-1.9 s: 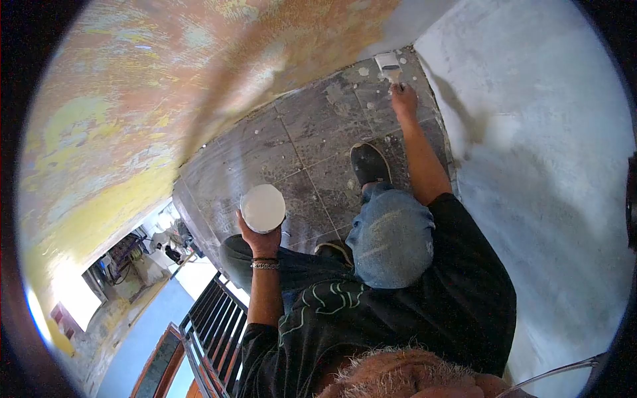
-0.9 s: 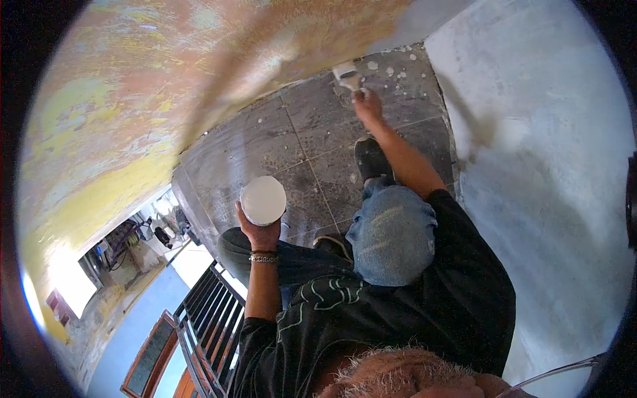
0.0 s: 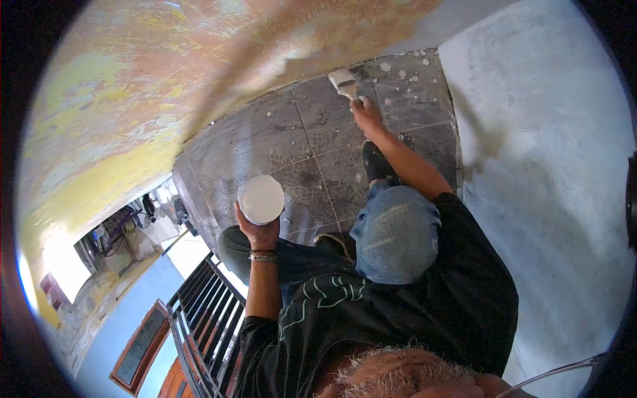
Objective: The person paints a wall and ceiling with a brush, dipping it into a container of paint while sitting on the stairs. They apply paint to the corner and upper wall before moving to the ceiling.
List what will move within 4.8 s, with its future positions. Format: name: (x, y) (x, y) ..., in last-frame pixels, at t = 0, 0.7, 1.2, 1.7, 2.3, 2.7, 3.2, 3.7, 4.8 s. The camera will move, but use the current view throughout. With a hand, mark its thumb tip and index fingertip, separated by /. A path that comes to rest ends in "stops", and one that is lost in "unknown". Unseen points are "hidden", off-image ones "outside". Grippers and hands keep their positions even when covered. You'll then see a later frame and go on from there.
flat paintbrush with wooden handle: (345, 85) (405, 70) (365, 68) (416, 70) (416, 63) (408, 51) (426, 39) (382, 59) (363, 80)
left hand: (238, 203)/(248, 188) (285, 202)/(254, 185) (260, 200)/(258, 184) (286, 202)/(258, 186) (264, 200)/(257, 183) (269, 200)/(255, 184) (248, 194)/(255, 177) (235, 208)/(250, 189) (236, 211)/(250, 194)
right hand: (352, 100)/(353, 103) (400, 89)/(408, 86) (366, 87)/(374, 81) (413, 88)/(420, 87) (419, 95)/(417, 96) (411, 69)/(410, 74) (430, 70)/(424, 64) (388, 75)/(388, 80) (373, 103)/(373, 111)

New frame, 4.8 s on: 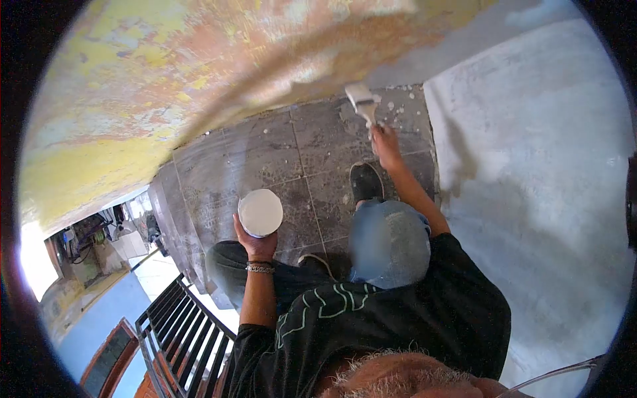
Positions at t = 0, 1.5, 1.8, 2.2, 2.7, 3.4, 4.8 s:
flat paintbrush with wooden handle: (364, 103) (344, 108) (352, 114) (341, 102) (232, 271) (239, 281) (225, 284)
plastic cup of white paint: (260, 213) (259, 288) (272, 315) (267, 304) (237, 276) (241, 270) (222, 267)
left hand: (234, 215)/(250, 200) (249, 301)/(255, 266) (266, 328)/(263, 294) (261, 319)/(260, 288) (219, 303)/(218, 273) (218, 292)/(220, 265) (210, 293)/(209, 259)
right hand: (371, 124)/(369, 132) (349, 121)/(349, 125) (357, 128)/(356, 131) (342, 107)/(346, 115) (255, 247)/(245, 229) (245, 269)/(241, 263) (245, 255)/(230, 267)

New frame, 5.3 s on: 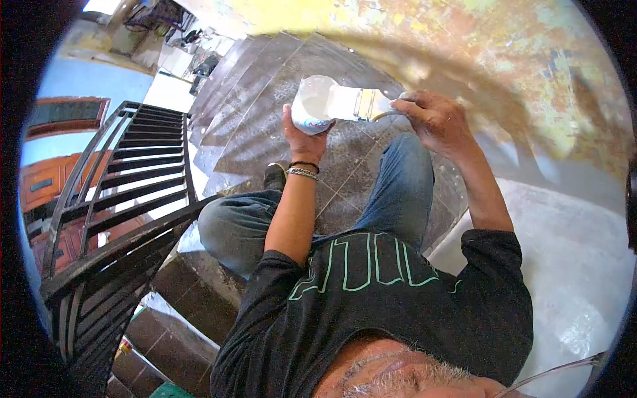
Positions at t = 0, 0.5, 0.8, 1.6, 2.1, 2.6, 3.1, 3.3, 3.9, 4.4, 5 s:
flat paintbrush with wooden handle: (364, 104) (367, 110) (405, 104) (451, 148) (435, 127) (410, 107) (448, 147) (431, 127) (404, 100) (425, 119) (440, 124)
plastic cup of white paint: (316, 104) (317, 109) (312, 107) (203, 134) (201, 145) (194, 144) (206, 140) (205, 142) (192, 152) (199, 141) (206, 142)
left hand: (284, 106)/(309, 94) (283, 110)/(308, 95) (278, 113)/(300, 97) (202, 137)/(222, 105) (197, 147)/(218, 116) (191, 144)/(211, 116) (202, 144)/(221, 110) (204, 144)/(219, 112) (190, 152)/(207, 123) (196, 139)/(216, 109) (207, 143)/(225, 108)
right hand: (417, 114)/(403, 104) (402, 126)/(398, 116) (430, 130)/(426, 126) (441, 152)/(438, 154) (426, 130)/(424, 131) (404, 115)/(402, 117) (439, 146)/(438, 148) (424, 127)/(424, 129) (396, 102)/(395, 103) (415, 124)/(412, 125) (433, 129)/(431, 130)

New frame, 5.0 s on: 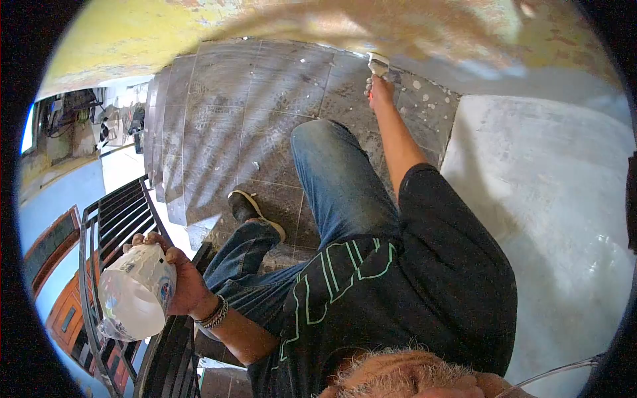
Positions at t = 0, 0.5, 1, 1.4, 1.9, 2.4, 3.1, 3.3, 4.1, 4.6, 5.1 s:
flat paintbrush with wooden handle: (378, 66) (390, 75) (401, 84) (403, 93) (404, 96) (361, 65) (361, 59) (351, 70) (345, 57) (350, 73) (330, 55)
plastic cup of white paint: (136, 293) (138, 291) (141, 289) (140, 293) (139, 292) (141, 297) (142, 298) (142, 298) (146, 303) stops
left hand: (137, 295)/(128, 246) (137, 294)/(130, 240) (141, 294)/(132, 237) (140, 299)/(129, 242) (141, 294)/(130, 238) (140, 299)/(128, 248) (139, 294)/(128, 245) (138, 293)/(130, 248) (142, 297)/(132, 255) (140, 297)/(130, 252) (139, 297)/(132, 259)
right hand: (372, 75)/(371, 76) (384, 82)/(383, 85) (396, 91)/(394, 95) (398, 102)/(397, 104) (401, 113)/(398, 116) (359, 72)/(352, 69) (360, 69)/(354, 70) (349, 76)/(343, 77) (347, 63)/(341, 65) (352, 78)/(346, 79) (331, 56)/(325, 59)

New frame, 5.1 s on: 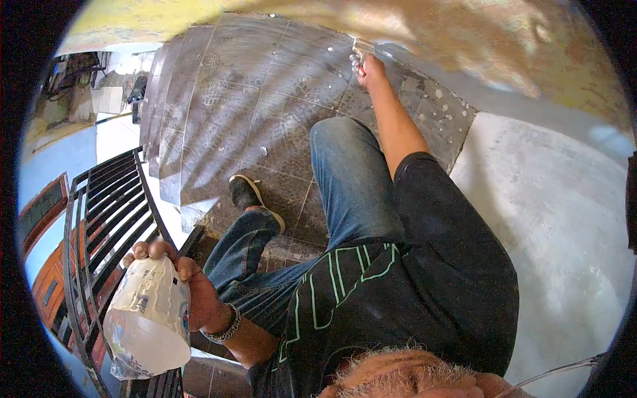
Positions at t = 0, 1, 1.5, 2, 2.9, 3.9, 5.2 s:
flat paintbrush with wooden handle: (362, 49) (377, 45) (363, 36) (417, 53) (374, 55) (401, 53) (231, 78)
plastic cup of white paint: (147, 316) (141, 317) (138, 315) (91, 271) (88, 175) (175, 139) (229, 81)
left hand: (139, 307)/(128, 259) (137, 315)/(122, 256) (133, 315)/(119, 249) (96, 291)/(86, 207) (86, 174)/(96, 139) (168, 133)/(188, 109) (189, 70)/(223, 55)
right hand: (363, 50)/(357, 51) (376, 54)/(370, 56) (371, 50)/(361, 54) (428, 80)/(424, 86) (373, 66)/(371, 72) (402, 60)/(396, 64) (261, 71)/(264, 66)

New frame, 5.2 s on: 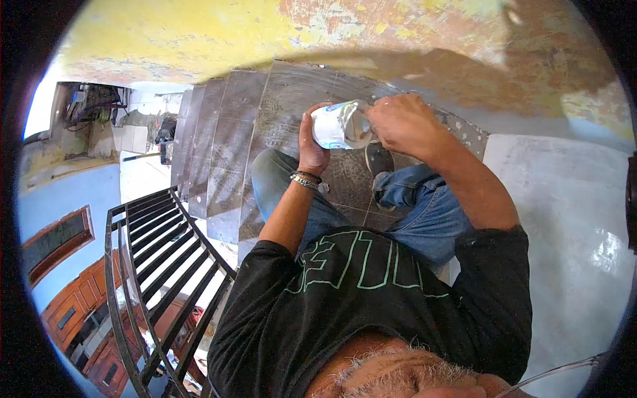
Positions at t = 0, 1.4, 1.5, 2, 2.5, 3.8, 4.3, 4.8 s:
flat paintbrush with wooden handle: (358, 124) (329, 141) (326, 146) (331, 147) (360, 138) (401, 136) (412, 131) (429, 111)
plastic cup of white paint: (338, 125) (322, 130) (322, 131) (322, 133) (327, 130) (339, 133) (349, 128) (326, 123)
left hand: (304, 112)/(328, 104) (289, 121)/(313, 113) unknown
right hand: (384, 122)/(383, 119) (357, 139)/(350, 135) (360, 144)/(346, 136) (362, 147)/(357, 138) (405, 141)/(399, 128) (444, 140)/(442, 145) (451, 139)/(445, 141) (451, 137)/(441, 133)

